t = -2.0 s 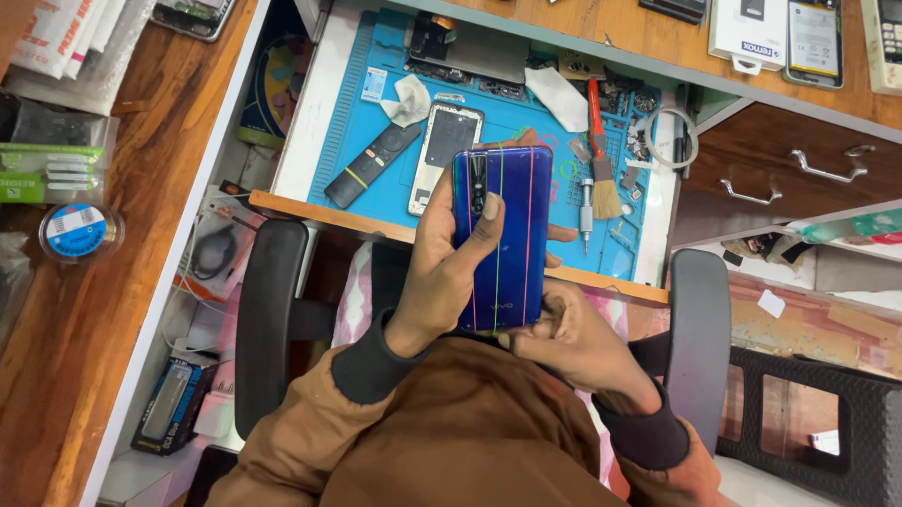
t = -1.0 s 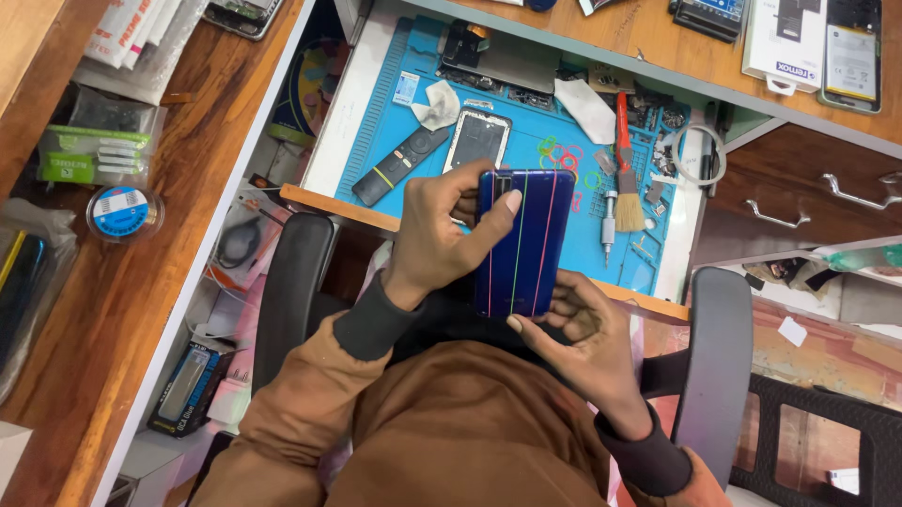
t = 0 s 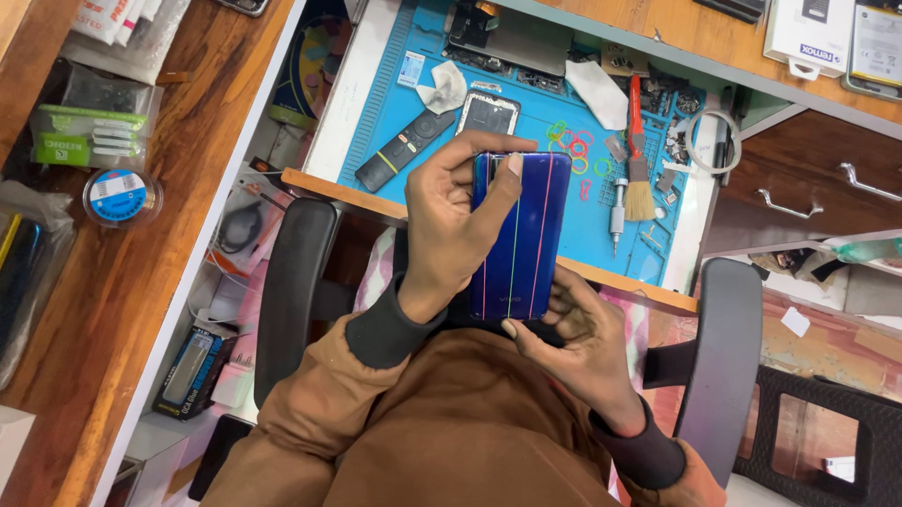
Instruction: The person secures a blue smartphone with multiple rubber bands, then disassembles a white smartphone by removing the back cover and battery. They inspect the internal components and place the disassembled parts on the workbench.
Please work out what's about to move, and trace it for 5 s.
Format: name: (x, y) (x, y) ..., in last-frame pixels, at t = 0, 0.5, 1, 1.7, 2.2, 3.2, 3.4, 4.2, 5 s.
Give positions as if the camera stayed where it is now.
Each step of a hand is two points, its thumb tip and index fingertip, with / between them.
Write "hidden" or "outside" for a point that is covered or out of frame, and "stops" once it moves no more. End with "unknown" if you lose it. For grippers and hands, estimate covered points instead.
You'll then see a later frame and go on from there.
blue Vivo smartphone: (517, 235) (510, 230) (494, 239) (492, 222) (506, 232) (518, 178) (523, 193) (567, 278) (544, 230)
pink rubber band: (585, 190) (585, 190) (585, 190) (585, 190) (602, 186) (728, 263) (704, 234) (620, 268) (540, 215)
left hand: (520, 163)/(529, 146) (514, 162)/(520, 142) (466, 140)/(503, 153) (475, 166)/(477, 148) (525, 199)/(542, 172) (541, 210)/(547, 181) (563, 233)/(573, 125) (566, 324)/(624, 224) (557, 222)/(544, 148)
right hand: (509, 325)/(526, 262) (515, 323)/(523, 258) (519, 326)/(514, 263) (543, 277)/(534, 242) (605, 194)/(613, 192) outside/(858, 295) (806, 304)/(796, 300) (603, 303)/(598, 262) (553, 257)/(572, 233)

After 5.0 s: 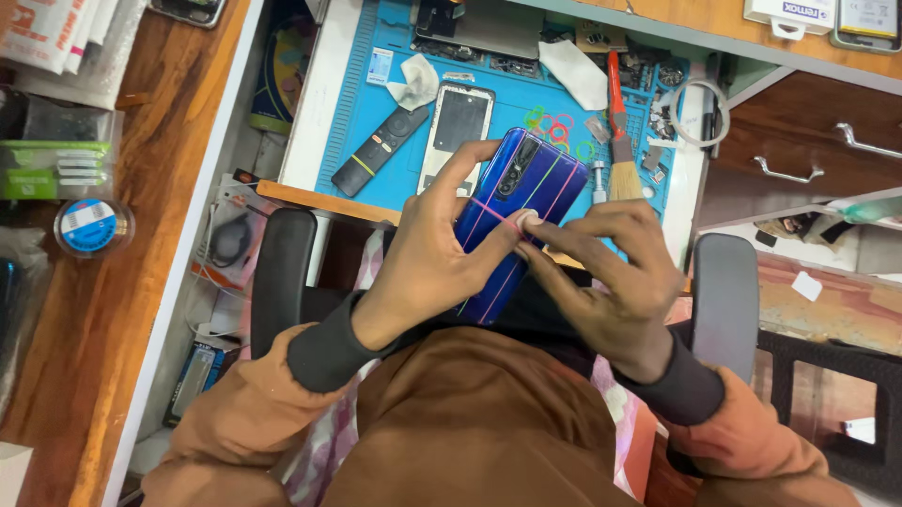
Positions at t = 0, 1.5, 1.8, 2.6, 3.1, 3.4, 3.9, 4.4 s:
blue Vivo smartphone: (514, 225) (506, 292) (513, 289) (546, 281) (545, 300) (520, 297) (498, 315) (486, 302)
pink rubber band: (496, 215) (572, 277) (537, 276) (632, 227) (574, 293) (550, 291) (529, 298) (516, 274)
left hand: (527, 216)/(508, 140) (527, 311)/(548, 246) (528, 298)/(533, 238) (534, 261)/(525, 204) (527, 322)/(561, 260) (495, 319)/(532, 260) (510, 335)/(523, 273) (505, 302)/(508, 242)
right hand: (529, 251)/(544, 225) (592, 326)/(554, 281) (576, 356)/(532, 335) (777, 333)/(853, 239) (553, 333)/(553, 202) (538, 323)/(510, 232) (549, 332)/(521, 298) (553, 277)/(523, 248)

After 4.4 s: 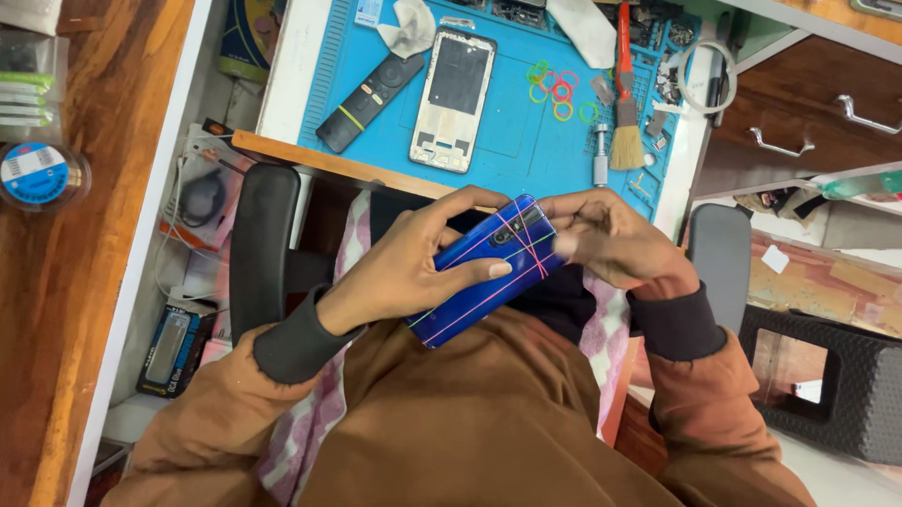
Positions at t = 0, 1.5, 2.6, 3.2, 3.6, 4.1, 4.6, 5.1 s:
blue Vivo smartphone: (483, 272) (488, 266) (463, 199) (460, 161) (464, 109) (500, 167) (523, 184) (577, 261)
pink rubber band: (524, 241) (531, 214) (462, 138) (460, 107) (463, 73) (498, 115) (486, 135) (485, 247)
yellow rubber band: (562, 111) (562, 111) (573, 120) (599, 90) (540, 156) (627, 233) (597, 243) (606, 271)
left hand: (506, 272)/(510, 208) (497, 226)/(510, 207) (459, 175)/(469, 138) (500, 159)/(499, 123) (513, 140)/(501, 131) (545, 198)/(542, 182) (550, 233)/(440, 165) (549, 262)/(674, 192)
right hand: (553, 247)/(522, 216) (566, 215)/(571, 180) (584, 126)/(585, 105) (614, 85)/(610, 90) (570, 174)/(555, 179) (596, 248)/(588, 162) (568, 243)/(575, 208) (595, 278)/(595, 249)

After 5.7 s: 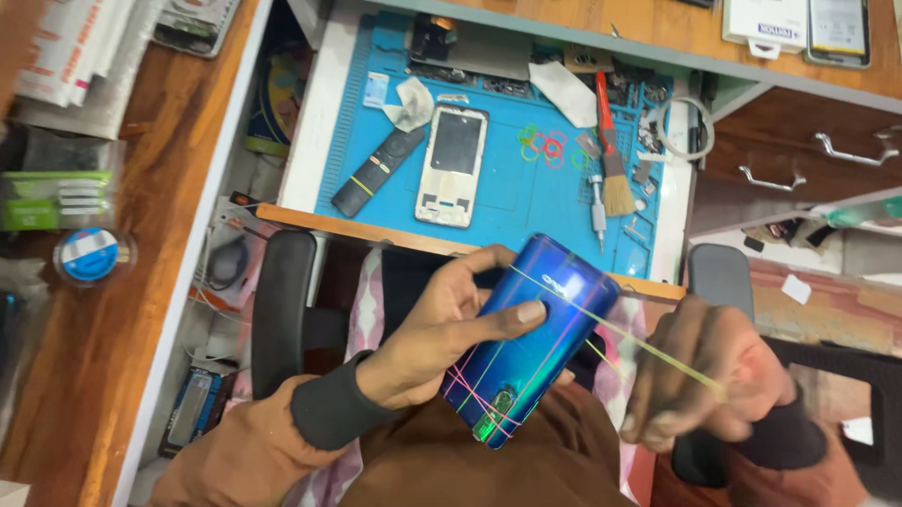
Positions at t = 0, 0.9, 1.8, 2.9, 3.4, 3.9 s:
blue Vivo smartphone: (528, 338) (530, 303) (511, 314) (531, 349) (490, 321) (479, 289)
pink rubber band: (482, 403) hidden (462, 364) (477, 419) (481, 383) (462, 343)
yellow rubber band: (613, 327) (559, 298) (544, 292) (559, 306) (497, 268) (493, 238)
left hand: (537, 316)/(539, 281) (517, 321)/(549, 274) (521, 310)/(531, 261) (528, 310)/(569, 268) (485, 298)/(495, 235) (492, 287)/(487, 224)
right hand: (748, 433)/(678, 427) (544, 326)/(537, 248) (661, 224)/(635, 202) (607, 305)/(599, 283) (621, 214)/(625, 190) (561, 171)/(563, 152)

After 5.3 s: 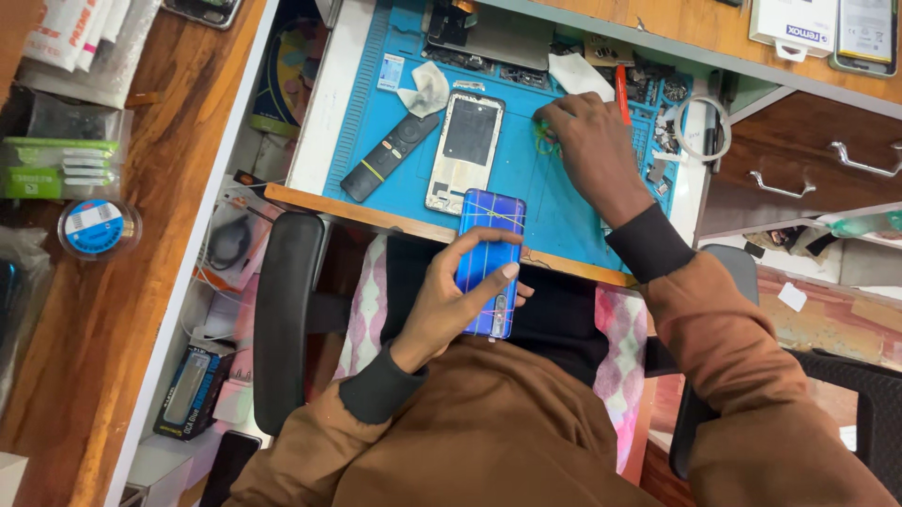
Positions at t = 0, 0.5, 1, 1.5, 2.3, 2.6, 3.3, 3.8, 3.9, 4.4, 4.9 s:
blue Vivo smartphone: (489, 263) (477, 260) (480, 215) (477, 191) (479, 180) (503, 261) (537, 302) (537, 253) (545, 255) (575, 259) (545, 294)
pink rubber band: (486, 311) (479, 306) hidden hidden hidden (468, 311) (482, 317) (493, 322) (504, 324) (537, 331) (498, 327)
yellow rubber band: (493, 215) (477, 212) (474, 168) (469, 140) (483, 134) (543, 233) (580, 301) (567, 198) (572, 196) (601, 231) (588, 287)
green rubber band: hidden hidden (555, 174) (527, 184) (649, 233) (647, 261) (552, 322) (584, 307) (624, 295) (666, 294) (556, 300)
left hand: (515, 268)/(520, 244) (503, 262)/(509, 244) (522, 218)/(515, 204) (521, 191)/(518, 188) (505, 215)/(487, 217) (511, 287)/(533, 210) (509, 334)/(547, 250) (526, 265)/(532, 225) (532, 258)/(541, 219) (564, 294)/(551, 224) (532, 319)/(557, 262)
right hand: (559, 129)/(542, 115) (571, 131)/(564, 120) (558, 167)/(552, 146) (681, 146)/(671, 129) (767, 264)/(730, 295) (628, 298)/(613, 243) (548, 367)/(527, 287) (720, 420)/(668, 349) (806, 402)/(797, 301) (625, 298)/(747, 160) (580, 343)/(554, 291)

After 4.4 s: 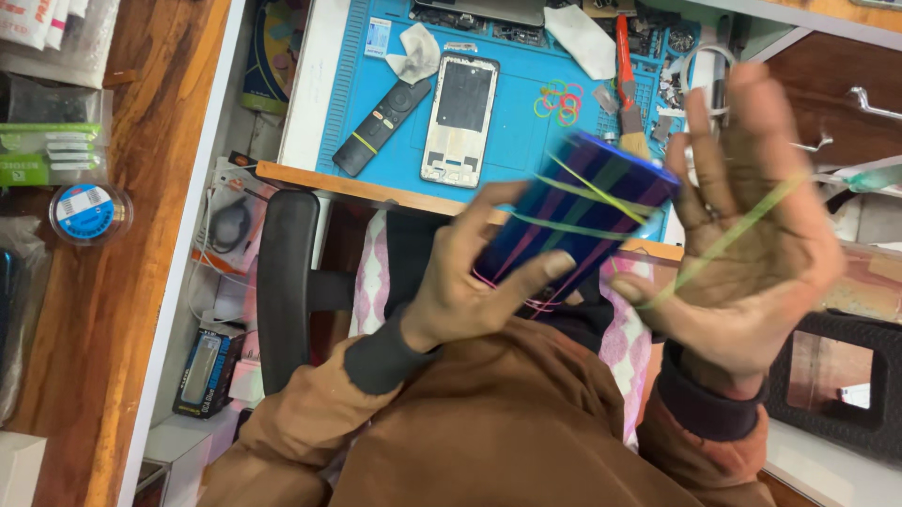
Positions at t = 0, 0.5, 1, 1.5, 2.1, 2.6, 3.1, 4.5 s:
blue Vivo smartphone: (571, 225) (541, 265) (494, 236) (507, 251) (534, 277) (533, 279) (531, 279) (451, 149)
pink rubber band: (533, 301) (493, 300) (461, 299) (489, 305) (521, 325) (521, 326) (520, 327) (486, 217)
yellow rubber band: (598, 194) (586, 256) (526, 189) (528, 203) (549, 235) (548, 236) (548, 235) (420, 98)
green rubber band: (662, 253) (552, 267) (506, 217) (515, 230) (539, 258) (538, 259) (537, 258) (439, 131)
pink rubber band: (554, 100) (554, 100) (554, 100) (554, 100) (554, 100) (554, 100) (558, 96) (695, 187)
red-handled paintbrush: (627, 101) (627, 101) (627, 101) (627, 101) (640, 103) (643, 80) stops
left hand: (560, 262)/(546, 190) (528, 290)/(553, 231) (493, 246)/(488, 194) (510, 258)/(509, 213) (538, 291)/(532, 246) (540, 293)/(530, 248) (541, 293)/(528, 248) (459, 172)/(455, 125)
right hand: (623, 264)/(754, 107) (582, 316)/(555, 265) (640, 169)/(625, 150) (541, 120)/(543, 113) (652, 81)/(645, 68) (642, 91)/(642, 69) (561, 105)/(564, 99) (602, 280)/(662, 146)

